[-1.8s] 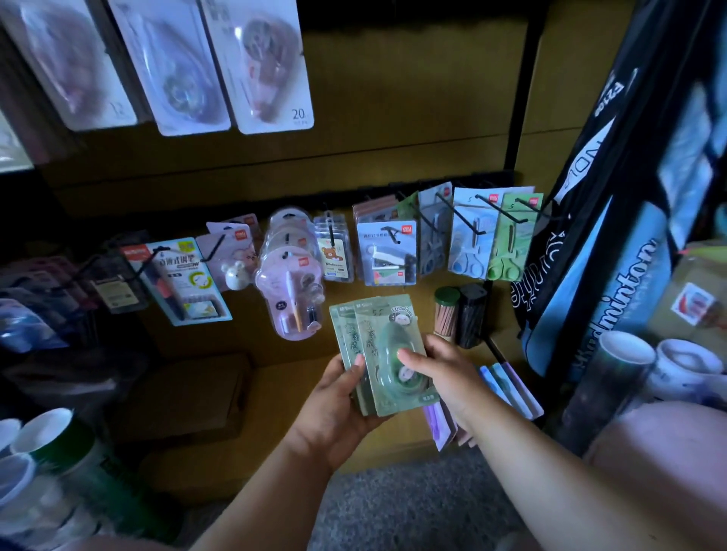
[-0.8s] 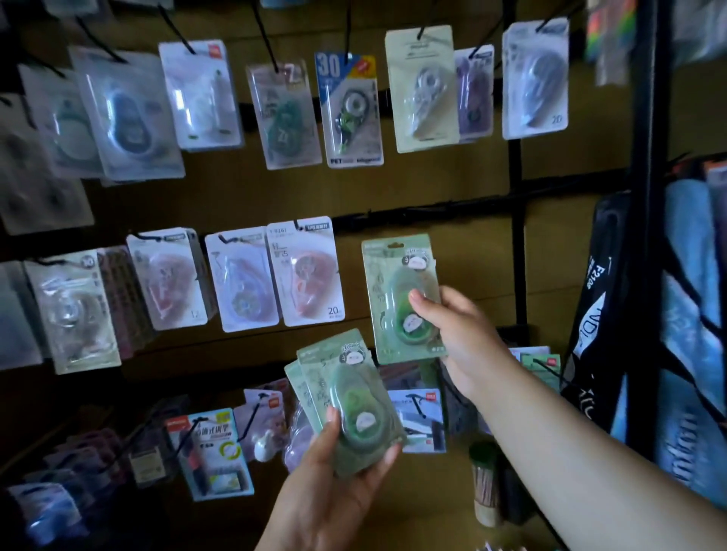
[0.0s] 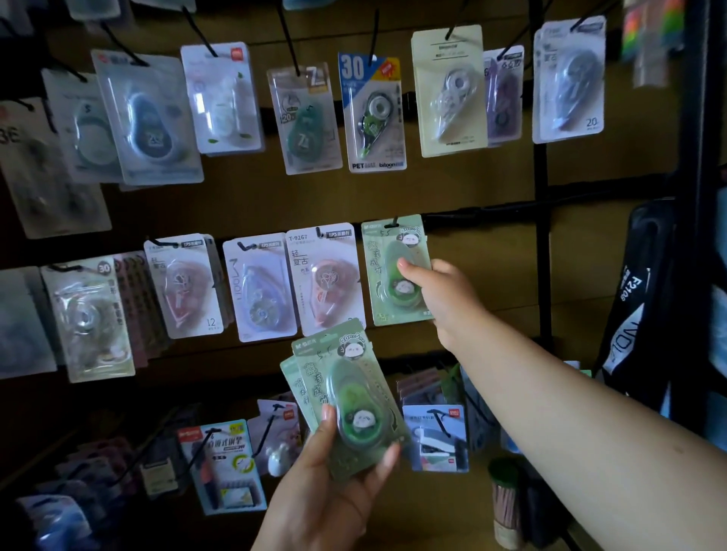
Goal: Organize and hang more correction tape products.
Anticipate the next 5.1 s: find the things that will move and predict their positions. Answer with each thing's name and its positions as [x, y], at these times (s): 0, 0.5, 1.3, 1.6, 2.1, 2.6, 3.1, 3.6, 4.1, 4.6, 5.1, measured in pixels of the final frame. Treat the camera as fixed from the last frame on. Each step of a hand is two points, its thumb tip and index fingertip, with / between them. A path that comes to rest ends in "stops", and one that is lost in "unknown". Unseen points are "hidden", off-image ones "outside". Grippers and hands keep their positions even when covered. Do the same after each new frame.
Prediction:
green correction tape pack: [398, 270] [394, 262] [391, 235] hidden hidden hidden hidden hidden hidden hidden hidden
green correction tape pack: [353, 398] [357, 396] [403, 316] [410, 264] [403, 271] [393, 266] [397, 266] hidden hidden hidden hidden
green panda correction tape pack: [300, 386] [302, 384] [358, 397] [360, 398] [357, 395] [351, 378] [375, 352] [407, 256] [404, 269] [393, 268] [397, 266]
left hand: [342, 402]/[377, 400] [346, 398]/[380, 393] [359, 395]/[385, 394] [361, 395]/[385, 394] [357, 393]/[382, 394] [348, 378]/[371, 376] [374, 357]/[397, 360] [353, 355]/[370, 359] [331, 397]/[340, 403] [332, 412]/[327, 410] [337, 425]/[329, 417]
right hand: [395, 259]/[396, 265] [413, 274]/[432, 284] [404, 294]/[409, 307] [413, 242]/[420, 256] [407, 247]/[413, 264] [412, 279]/[429, 294] [376, 359]/[381, 363] [408, 254]/[408, 263] [410, 261]/[411, 271] [399, 264]/[405, 279] [410, 273]/[420, 282]

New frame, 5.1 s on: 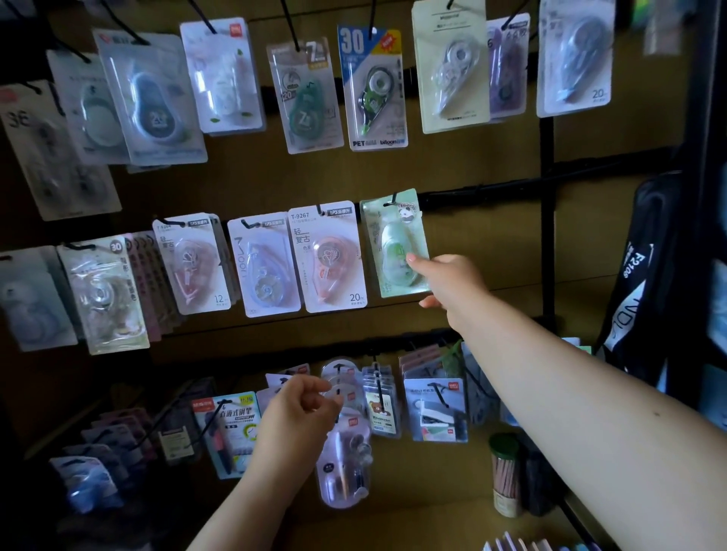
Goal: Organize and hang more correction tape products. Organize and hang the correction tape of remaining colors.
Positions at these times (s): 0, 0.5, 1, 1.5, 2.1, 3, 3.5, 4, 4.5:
left hand: [338, 393]/[331, 386] [366, 427]/[360, 421] [433, 536]/[423, 527] outside outside outside outside outside outside
right hand: [409, 249]/[419, 259] [428, 317]/[431, 335] [475, 494]/[493, 519] outside outside outside outside outside outside

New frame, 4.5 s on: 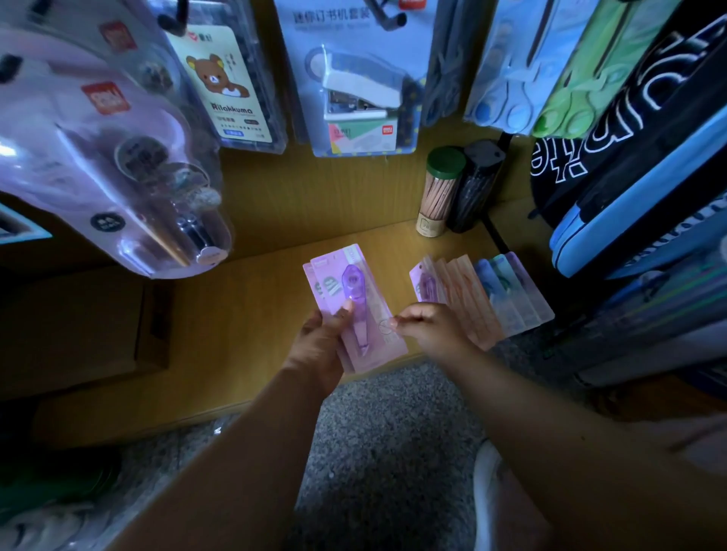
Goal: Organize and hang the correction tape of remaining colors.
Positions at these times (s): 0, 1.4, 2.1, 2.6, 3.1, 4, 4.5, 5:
purple correction tape pack: [321, 304] [294, 309] [290, 336] hidden hidden hidden hidden hidden
purple correction tape pack: [358, 307] [339, 321] [330, 328] [372, 421] hidden hidden hidden hidden
purple correction tape pack: [427, 286] [387, 278] [401, 308] [499, 282] hidden hidden hidden hidden
left hand: [351, 305]/[354, 302] [350, 305]/[336, 305] [380, 332]/[367, 305] [439, 332]/[407, 260] unknown
right hand: [385, 322]/[394, 327] [428, 294]/[429, 297] [443, 317]/[492, 358] [476, 296]/[498, 300] unknown

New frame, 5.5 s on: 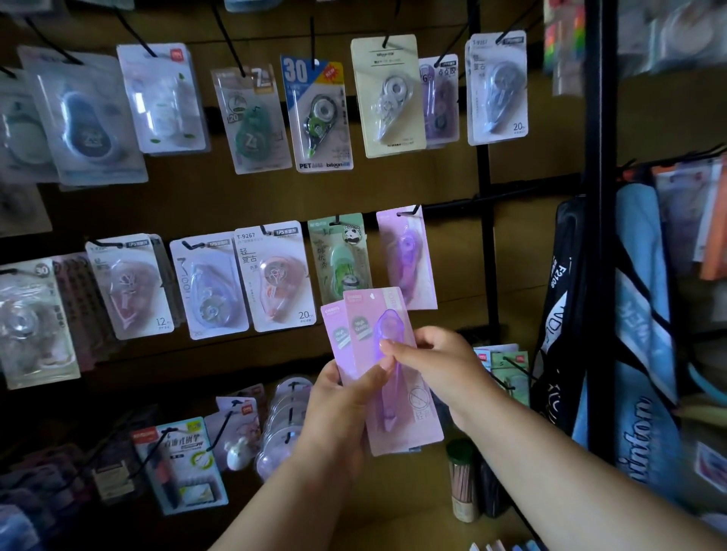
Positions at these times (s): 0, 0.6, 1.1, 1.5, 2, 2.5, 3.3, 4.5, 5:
purple correction tape pack: [341, 342] [370, 366] [372, 370] [375, 371] [369, 370] [398, 352] [430, 269] [410, 261] [410, 261]
purple correction tape pack: [392, 369] [434, 272] [429, 268] [420, 269] [406, 262] [405, 259] [405, 259] hidden hidden
left hand: [395, 365]/[387, 351] [366, 351]/[373, 354] [365, 352]/[371, 354] [371, 354]/[377, 356] [356, 350]/[370, 357] [372, 344]/[399, 351] [351, 376]/[359, 377] [375, 443]/[378, 443] [404, 548]/[404, 548]
right hand: [372, 344]/[387, 352] [426, 249]/[435, 265] [425, 240]/[439, 264] [416, 242]/[425, 263] [415, 252]/[441, 258] [382, 326]/[397, 340] [423, 241]/[428, 256] [428, 365]/[433, 387] [453, 518]/[467, 545]

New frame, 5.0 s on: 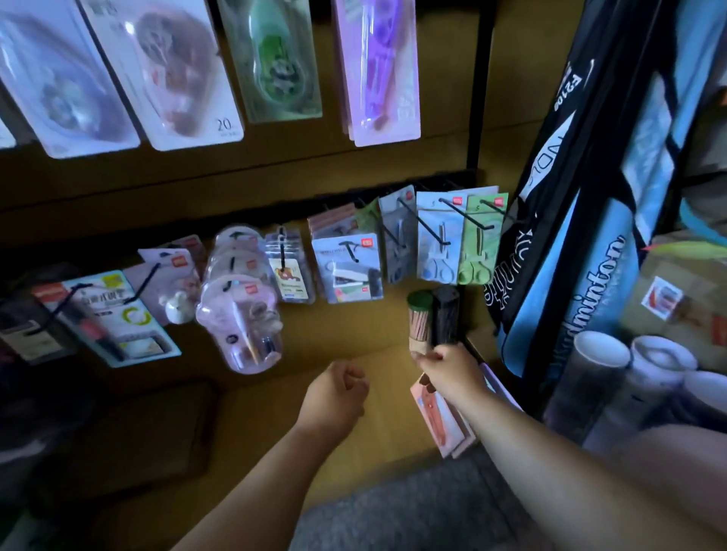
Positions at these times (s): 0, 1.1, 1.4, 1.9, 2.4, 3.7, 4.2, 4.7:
orange correction tape pack: [436, 416] [432, 408] [428, 408] [388, 405] [389, 416] [367, 398] [369, 400] [360, 399]
orange correction tape pack: [460, 432] [460, 432] [460, 432] [460, 432] [450, 422] [392, 418] [393, 425] [383, 421]
orange correction tape pack: [461, 400] [461, 400] [461, 400] [461, 400] [461, 400] [452, 417] [454, 420] [452, 402]
left hand: [363, 379]/[363, 378] [389, 420]/[390, 421] [387, 422]/[388, 424] [392, 420]/[387, 412] [389, 428]/[386, 417] [391, 406]/[391, 407] [393, 410]/[394, 413] [385, 409]/[385, 411]
right hand: [411, 352]/[423, 372] [447, 410]/[467, 414] [445, 408]/[460, 417] [416, 409]/[417, 416] [460, 407]/[476, 419] [458, 400]/[458, 414] [473, 418]/[482, 430] [471, 404]/[468, 406]

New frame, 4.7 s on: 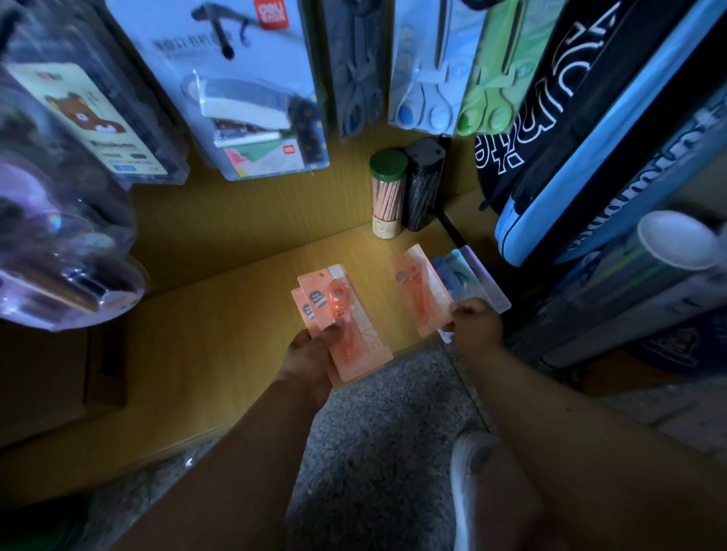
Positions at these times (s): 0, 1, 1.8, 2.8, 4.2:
orange correction tape pack: [309, 317] [253, 329] [156, 346] hidden hidden
orange correction tape pack: [344, 322] [272, 358] [142, 466] hidden hidden
orange correction tape pack: [423, 290] [344, 312] [351, 352] hidden hidden
left hand: [345, 325]/[345, 323] [320, 346]/[319, 317] [314, 473]/[292, 304] unknown
right hand: [453, 306]/[449, 308] [416, 348]/[413, 363] [410, 360]/[456, 401] unknown

